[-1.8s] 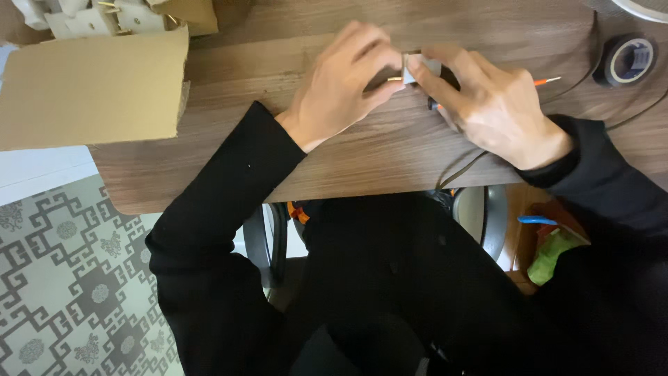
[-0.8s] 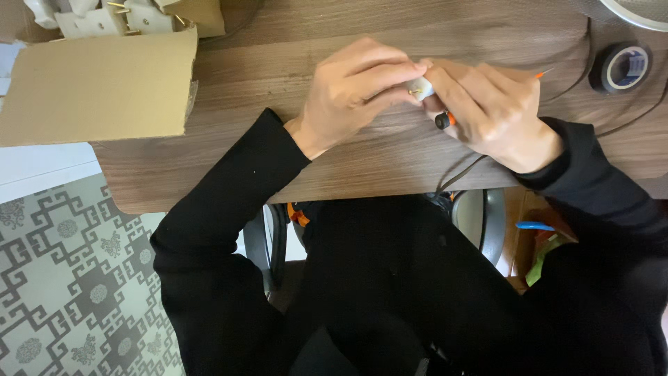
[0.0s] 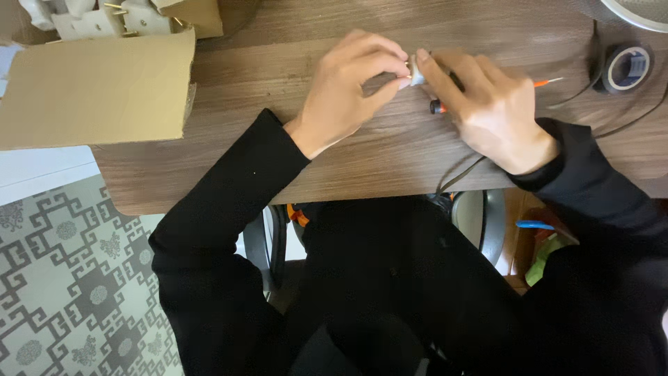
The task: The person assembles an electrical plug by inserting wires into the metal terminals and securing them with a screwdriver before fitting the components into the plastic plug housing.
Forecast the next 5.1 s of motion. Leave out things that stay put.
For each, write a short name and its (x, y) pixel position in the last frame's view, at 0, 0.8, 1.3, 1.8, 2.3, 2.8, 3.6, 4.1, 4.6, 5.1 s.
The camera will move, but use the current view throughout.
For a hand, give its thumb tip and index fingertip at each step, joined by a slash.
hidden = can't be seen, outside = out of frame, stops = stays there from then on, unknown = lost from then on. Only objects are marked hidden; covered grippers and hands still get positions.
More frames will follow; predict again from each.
orange tester screwdriver: (440, 107) (450, 108) (442, 108) (456, 83) (477, 100) (465, 93) (458, 107) (465, 102) (471, 93) (476, 79)
white plug housing base: (416, 74) (415, 79) (419, 73) (428, 81) (430, 97) (426, 85) (424, 80) (427, 75) (422, 68) (422, 74)
white plug housing cover: (419, 69) (420, 71) (424, 67) (429, 75) (431, 89) (428, 79) (430, 73) (431, 67) (427, 61) (429, 69)
brass plug pin: hidden hidden (399, 80) (414, 88) (430, 98) (422, 86) (409, 67) (410, 64) (411, 60) (412, 69)
brass plug pin: hidden (401, 67) (399, 62) (406, 79) (412, 98) (409, 84) (404, 63) hidden hidden hidden
left hand: (410, 76)/(407, 77) (401, 80)/(401, 90) (416, 90)/(395, 56) (422, 85)/(428, 70) (427, 107)/(429, 82) (432, 93)/(424, 75) (425, 86)/(417, 63) (414, 76)/(421, 60) (413, 80)/(422, 46) (418, 88)/(428, 56)
right hand: (458, 67)/(421, 54) (429, 74)/(421, 69) (452, 75)/(418, 64) (419, 78)/(430, 63) (421, 101)/(430, 69) (415, 100)/(429, 72) (438, 84)/(422, 67) (437, 80)/(425, 45) (429, 78)/(428, 50) (426, 73)/(429, 56)

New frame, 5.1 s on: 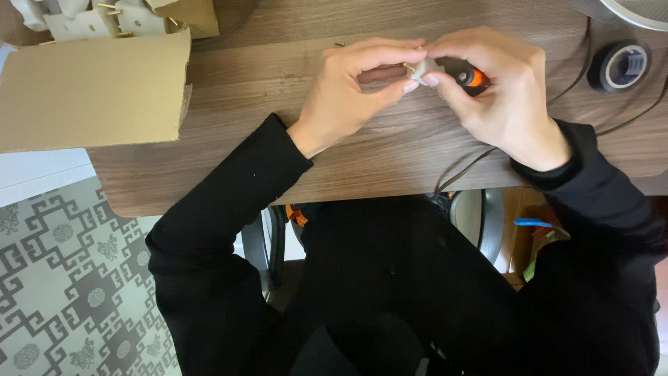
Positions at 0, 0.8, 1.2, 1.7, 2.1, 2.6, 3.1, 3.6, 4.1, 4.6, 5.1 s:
orange tester screwdriver: (474, 77) (472, 73) (480, 67) (486, 66) (455, 74) (446, 83) (466, 70) (455, 81) (487, 43) (467, 88) (471, 84)
white plug housing cover: (426, 68) (420, 67) (424, 65) (434, 73) (421, 67) (419, 69) (437, 54) (430, 67) (465, 25) (472, 26) (472, 26)
brass plug pin: (409, 68) (412, 65) (415, 66) (421, 71) (399, 67) (399, 78) (404, 77) (402, 78) (403, 79) (404, 77) (411, 78)
brass plug pin: hidden hidden (423, 43) (444, 60) (411, 55) (401, 55) (418, 43) (417, 45) (417, 45) (411, 48) (419, 43)
left hand: (416, 86)/(425, 54) (416, 84)/(423, 50) (416, 81)/(416, 30) (424, 91)/(424, 44) (407, 81)/(418, 47) (392, 71)/(396, 78) (394, 70)/(399, 78) (395, 76)/(394, 83) (396, 73)/(399, 79) (395, 72)/(400, 77) (404, 80)/(407, 80)
right hand: (423, 71)/(426, 55) (421, 72)/(426, 57) (416, 83)/(435, 54) (415, 86)/(442, 55) (408, 84)/(428, 50) (415, 83)/(415, 45) (432, 67)/(434, 28) (427, 79)/(432, 41) (466, 43)/(480, 6) (430, 102)/(447, 76) (430, 78)/(436, 63)

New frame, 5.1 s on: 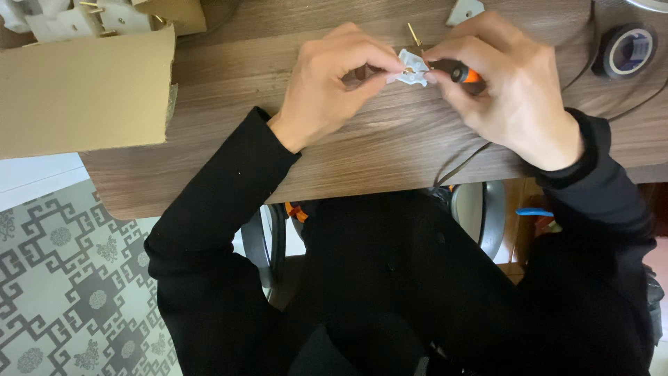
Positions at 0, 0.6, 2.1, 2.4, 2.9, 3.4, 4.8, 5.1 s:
orange tester screwdriver: (469, 75) (458, 84) (442, 86) (445, 83) (444, 87) (436, 95) (445, 96) (455, 83)
brass plug pin: (406, 70) (404, 75) (403, 76) (398, 72) (397, 70) (391, 70) hidden hidden
left hand: (399, 73)/(402, 72) (403, 81)/(397, 84) (393, 74)/(399, 76) (399, 77)/(407, 73) (401, 85)/(419, 41) (398, 85)/(406, 50) (395, 70)/(389, 80) (387, 70)/(383, 87)
right hand: (427, 69)/(432, 54) (414, 77)/(421, 76) (424, 72)/(415, 74) (418, 66)/(416, 71) (417, 69)/(417, 74) (439, 72)/(409, 75) (450, 80)/(409, 82) (423, 71)/(417, 69)

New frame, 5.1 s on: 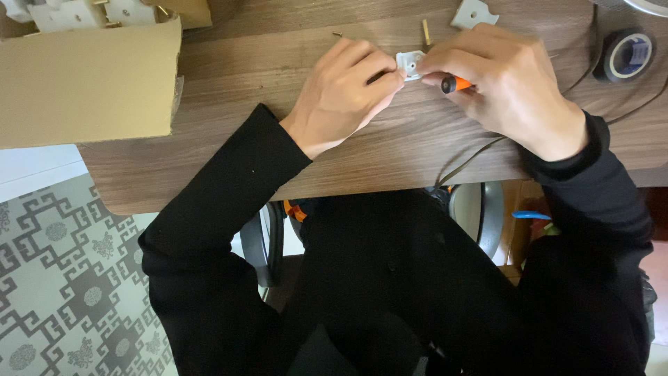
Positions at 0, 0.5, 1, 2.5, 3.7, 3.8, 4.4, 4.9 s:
orange tester screwdriver: (458, 84) (544, 62) (457, 99) (444, 101) (461, 41) (459, 42) (440, 62) (445, 70)
brass plug pin: (426, 32) (425, 31) (425, 30) (411, 28) (406, 46) (406, 51) (402, 55) (397, 58)
left hand: (392, 69)/(388, 86) (394, 66)/(389, 82) (387, 64)/(386, 83) (389, 65)/(389, 79) (395, 65)/(401, 45) (393, 66)/(395, 59) (390, 67)/(387, 76) (383, 67)/(387, 75)
right hand: (427, 71)/(421, 69) (437, 72)/(420, 73) (478, 63)/(430, 67) (459, 71)/(431, 66) (424, 44)/(418, 43) (429, 45)/(416, 48) (420, 56)/(420, 49) (441, 56)/(412, 51)

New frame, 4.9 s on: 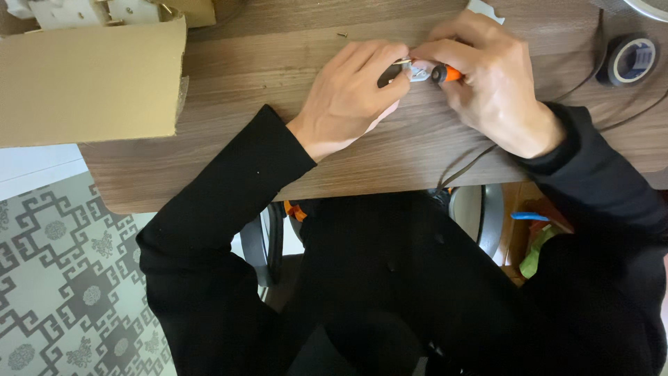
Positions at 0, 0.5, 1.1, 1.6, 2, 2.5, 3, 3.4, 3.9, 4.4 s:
orange tester screwdriver: (449, 74) (449, 66) (435, 98) (454, 84) (473, 81) (462, 102) (461, 102) (483, 94) (478, 92) (458, 99)
left hand: (388, 70)/(392, 79) (403, 66)/(383, 85) (391, 74)/(399, 75) (390, 70)/(395, 84) (387, 70)/(394, 83) (380, 68)/(386, 90) (384, 69)/(419, 69) (390, 71)/(418, 72) (397, 69)/(412, 69) (406, 73)/(411, 71)
right hand: (446, 60)/(417, 55) (412, 51)/(417, 54) (449, 72)/(414, 55) (445, 72)/(418, 51) (435, 69)/(437, 63) (464, 60)/(433, 65) (461, 60)/(435, 66) (479, 68)/(444, 69) (483, 79)/(444, 68) (449, 72)/(423, 60)

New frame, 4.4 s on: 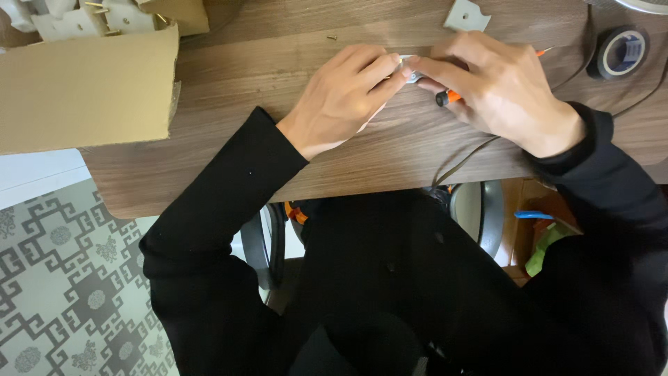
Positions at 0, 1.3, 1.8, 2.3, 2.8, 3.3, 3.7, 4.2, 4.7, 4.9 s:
orange tester screwdriver: (450, 97) (446, 102) (441, 109) (536, 55) (443, 107) (452, 96) (444, 98) (542, 53) (536, 72) (538, 66)
left hand: (396, 73)/(401, 71) (377, 70)/(385, 79) (384, 69)/(380, 84) (389, 75)/(380, 83) (377, 70)/(387, 82) (385, 71)/(390, 80) (384, 69)/(390, 80) (385, 70)/(391, 80) stops
right hand: (440, 71)/(414, 60) (469, 74)/(418, 64) (437, 66)/(403, 79) (430, 78)/(407, 76) (444, 70)/(409, 72) (419, 77)/(417, 59) (461, 69)/(416, 66) (437, 72)/(420, 72) (427, 76)/(424, 78) (426, 80)/(422, 78)

